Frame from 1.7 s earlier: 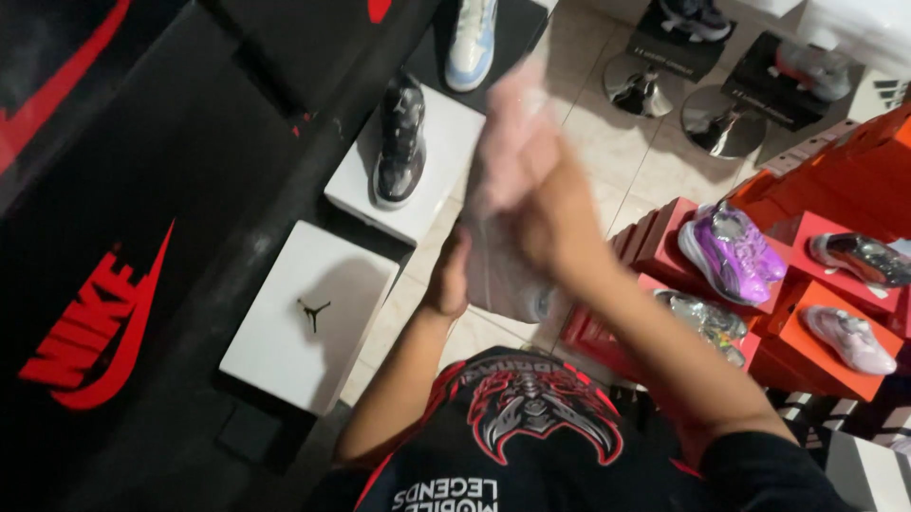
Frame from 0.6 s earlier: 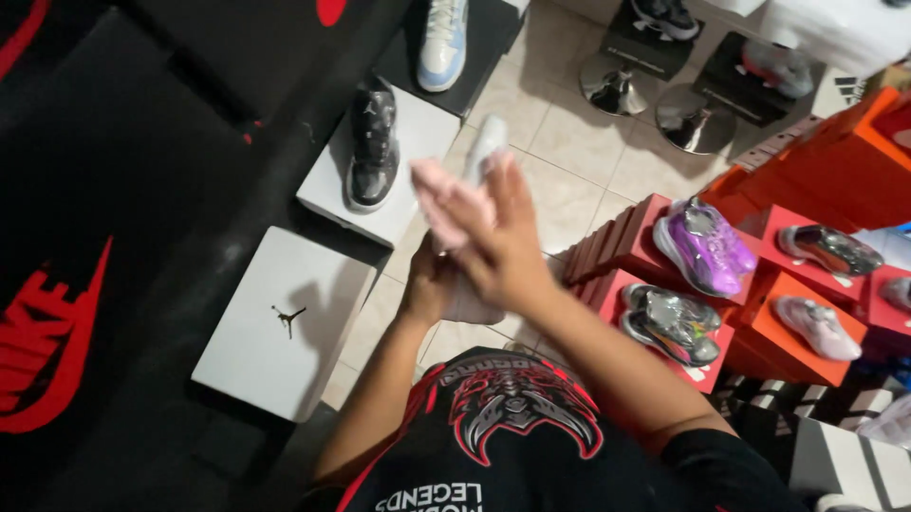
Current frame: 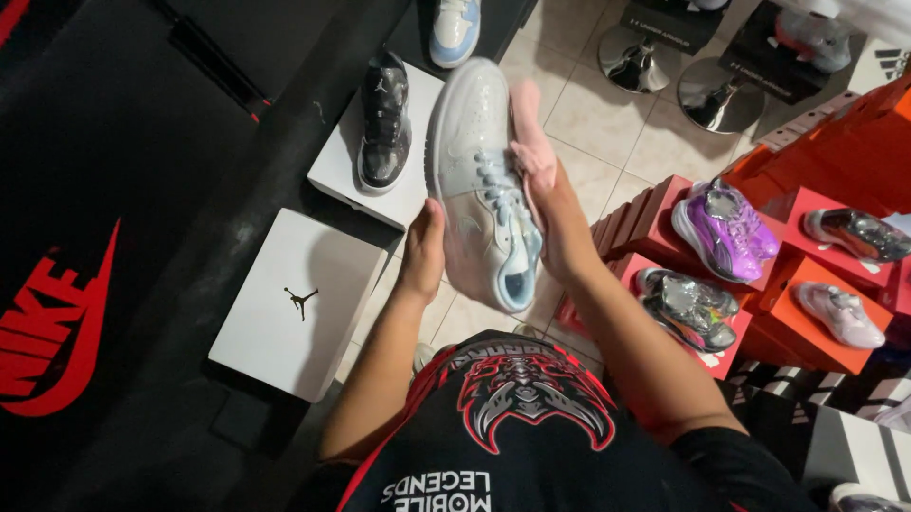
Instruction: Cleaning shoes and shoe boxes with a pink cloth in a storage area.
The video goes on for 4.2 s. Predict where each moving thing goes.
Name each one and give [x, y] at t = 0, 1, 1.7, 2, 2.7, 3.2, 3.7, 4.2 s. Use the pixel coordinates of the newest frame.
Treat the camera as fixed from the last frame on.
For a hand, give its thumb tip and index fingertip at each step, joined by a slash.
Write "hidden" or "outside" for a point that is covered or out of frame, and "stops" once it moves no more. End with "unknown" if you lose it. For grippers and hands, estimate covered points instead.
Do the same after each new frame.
pink cloth: [532, 139] [498, 216] [491, 183] [565, 216] [569, 136] [471, 140] [541, 171] [596, 195]
white sneaker with pale blue laces: [481, 185] [481, 211] [461, 185] [422, 151] [516, 216] [512, 255] [555, 202] [547, 203]
left hand: [431, 205]/[449, 188] [358, 212]/[386, 183] [379, 174]/[392, 152] [377, 174]/[395, 150] [476, 223]/[465, 194] [475, 231]/[468, 208] [514, 193]/[494, 157] [548, 232]/[508, 189]
right hand: [520, 159]/[516, 127] [514, 267]/[510, 205] [507, 228]/[506, 166] [572, 224]/[548, 195] [560, 195]/[556, 145] [515, 171]/[482, 121] [559, 183]/[522, 178] [587, 221]/[577, 226]

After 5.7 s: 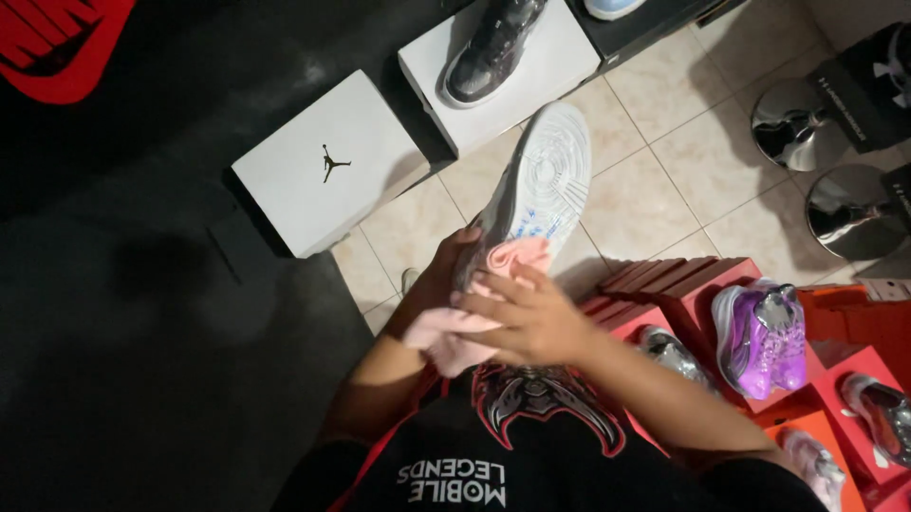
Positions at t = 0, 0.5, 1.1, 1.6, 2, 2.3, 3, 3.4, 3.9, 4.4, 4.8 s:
pink cloth: [477, 310] [483, 295] [493, 252] [597, 130] [486, 224] [454, 258] [366, 106] [382, 115] [407, 153] [394, 175] [402, 165]
white sneaker with pale blue laces: [532, 199] [505, 187] [482, 152] [550, 216] [472, 258] [360, 229] [307, 146] [320, 149] [333, 134] stops
white Jordan shoe box: [330, 164] [330, 164] [330, 164] [330, 164] [330, 164] [330, 164] [330, 164] [330, 164] [329, 162] [342, 153] [346, 144]
left hand: [436, 305]/[529, 234] [461, 224]/[488, 247] [525, 223]/[519, 184] [538, 233]/[510, 181] [412, 201]/[405, 198] [286, 217]/[282, 227] [278, 188]/[274, 192] [285, 188]/[279, 193] [279, 213]/[262, 212] [302, 209]/[300, 200] [304, 207]/[300, 200]
right hand: [489, 332]/[468, 318] [482, 317]/[468, 300] [513, 291]/[505, 245] [580, 158]/[561, 148] [455, 205]/[441, 222] [436, 242]/[415, 208] [348, 85]/[349, 97] [368, 80]/[369, 80] [383, 160]/[405, 138] [390, 208]/[397, 164] [396, 211]/[408, 160]

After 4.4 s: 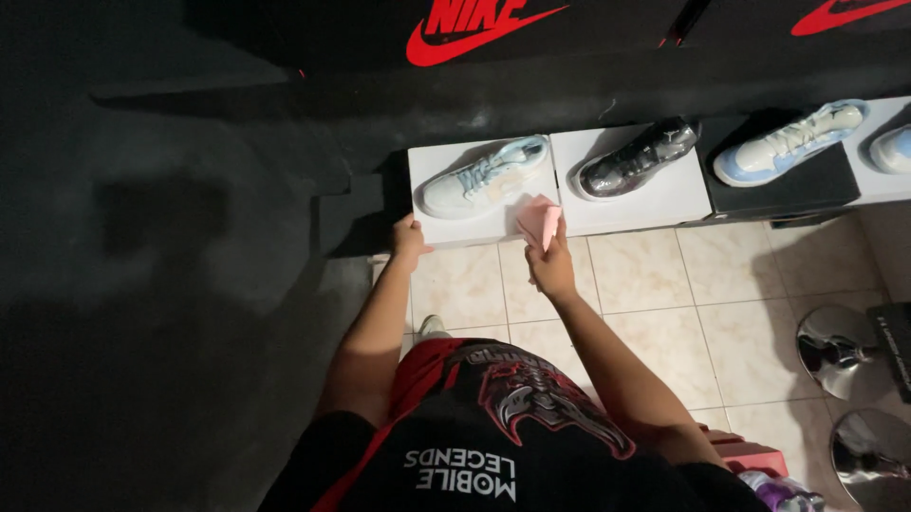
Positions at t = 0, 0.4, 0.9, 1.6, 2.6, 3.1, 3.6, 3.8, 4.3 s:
pink cloth: [539, 223] [538, 220] [611, 235] [656, 313] outside outside outside outside outside
left hand: [414, 220]/[414, 212] [418, 219]/[414, 212] [462, 208]/[436, 176] [659, 297]/[655, 271] outside outside outside outside outside
right hand: [525, 247]/[543, 216] [516, 253]/[542, 219] [591, 223]/[601, 220] [679, 296]/[652, 297] [860, 436]/[870, 438] outside outside outside outside

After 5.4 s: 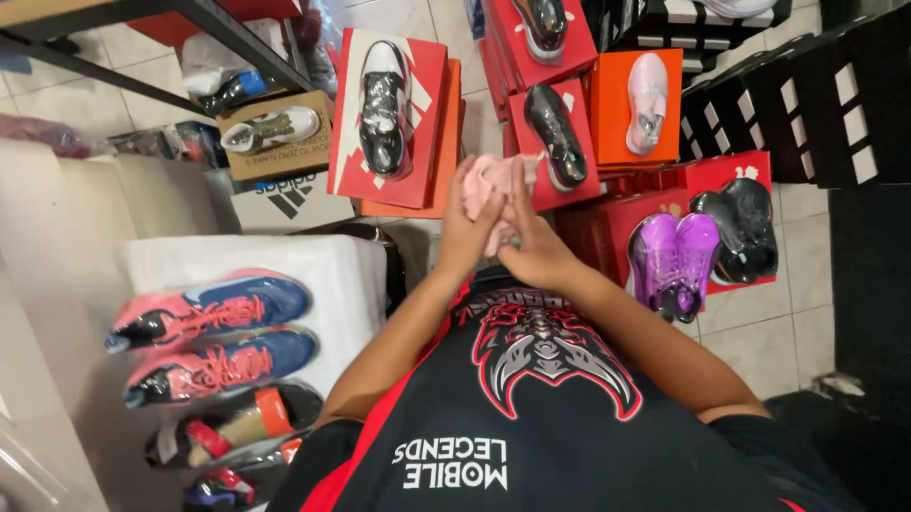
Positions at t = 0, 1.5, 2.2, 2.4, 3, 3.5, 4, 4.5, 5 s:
pink cloth: [494, 192] [509, 190] [428, 216] [370, 206] [500, 275] [541, 248] [324, 354] [404, 392] [335, 430]
black and white Nike sneaker: [383, 110] [412, 123] [471, 146] [425, 155] [448, 155] [460, 182] [385, 239] [408, 241] [359, 246]
left hand: [495, 197]/[477, 160] [403, 127]/[373, 94] [348, 203]/[365, 150] [313, 229]/[307, 168] [427, 235]/[371, 205] [462, 280]/[432, 248] [363, 403]/[330, 363] [359, 458]/[322, 398] [365, 434]/[321, 404]
right hand: [506, 244]/[507, 176] [551, 193]/[520, 212] [407, 189]/[418, 121] [364, 192]/[340, 131] [461, 274]/[434, 198] [558, 268]/[509, 237] [369, 396]/[316, 361] [307, 386]/[294, 349] [389, 484]/[331, 466]

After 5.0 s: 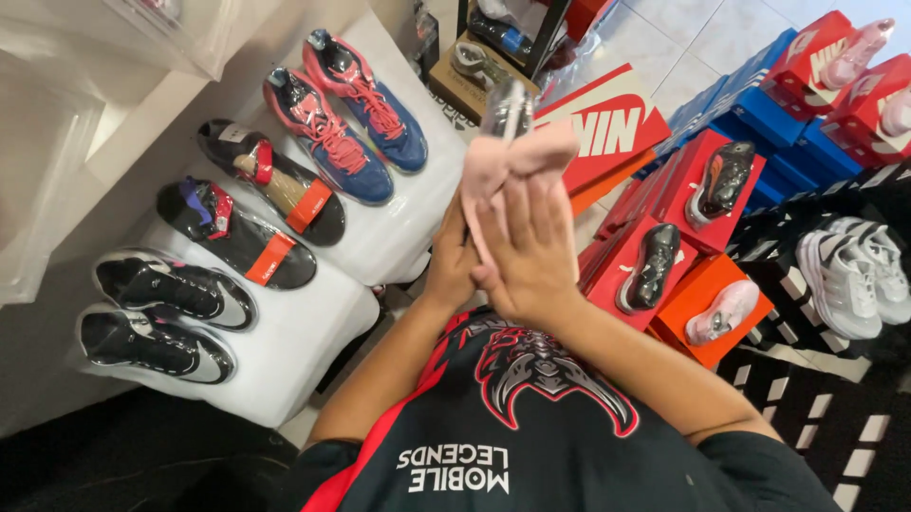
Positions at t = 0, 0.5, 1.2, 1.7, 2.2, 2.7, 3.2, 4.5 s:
pink cloth: [515, 178] [540, 229] [562, 232] [557, 240] [536, 117] [575, 253] [563, 246] [432, 227]
black and white Nike sneaker: [501, 171] [492, 201] [492, 151] [517, 176] [498, 228] [528, 201] [523, 196] [417, 183]
left hand: [483, 224]/[475, 177] [453, 238]/[453, 190] [448, 178]/[448, 155] [453, 177]/[453, 143] [495, 242]/[485, 178] [475, 238]/[493, 169] [503, 221]/[487, 159] [394, 193]/[396, 165]
right hand: [479, 262]/[478, 199] [538, 206]/[525, 137] [571, 231]/[576, 161] [553, 223]/[570, 157] [506, 183]/[499, 157] [617, 196]/[543, 210] [555, 243]/[593, 156] [421, 255]/[437, 175]

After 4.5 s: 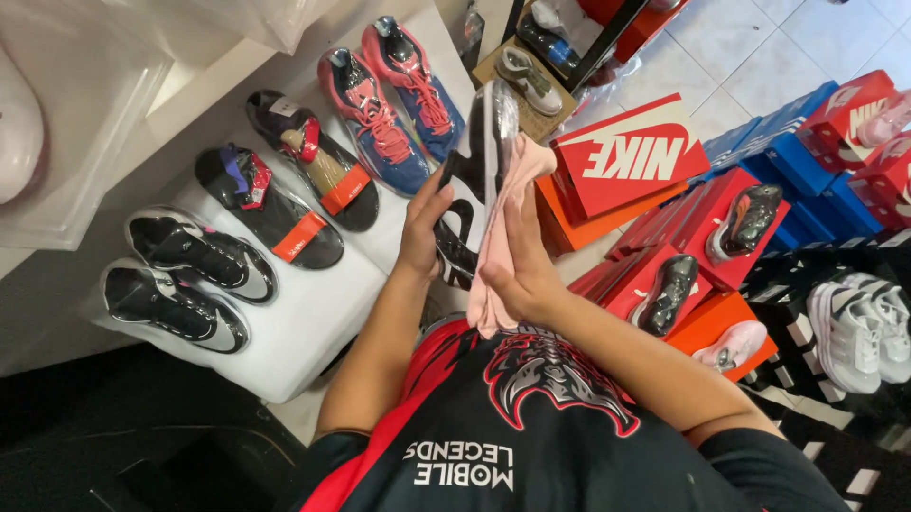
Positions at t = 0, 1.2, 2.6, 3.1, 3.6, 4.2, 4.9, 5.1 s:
pink cloth: [505, 235] [356, 273] [545, 225] [689, 228] [698, 180] [692, 116] [653, 144] [688, 147]
black and white Nike sneaker: [474, 185] [279, 191] [276, 191] [276, 191] [276, 191] [276, 191] hidden hidden
red Nike shoe box with large white logo: [629, 155] [629, 155] [629, 155] [629, 155] [634, 160] [629, 175] [625, 182] [619, 182]
left hand: [452, 192]/[456, 164] [306, 216]/[255, 194] [514, 205]/[513, 184] [643, 187]/[639, 171] [607, 138]/[591, 123] [593, 146]/[587, 141] [587, 150]/[584, 144] [588, 155]/[583, 146]
right hand: [488, 260]/[520, 184] [326, 265]/[324, 235] [553, 207]/[550, 183] [709, 214]/[703, 197] [704, 169]/[724, 152] [657, 117]/[671, 93] [623, 144]/[636, 122] [665, 132]/[693, 125]

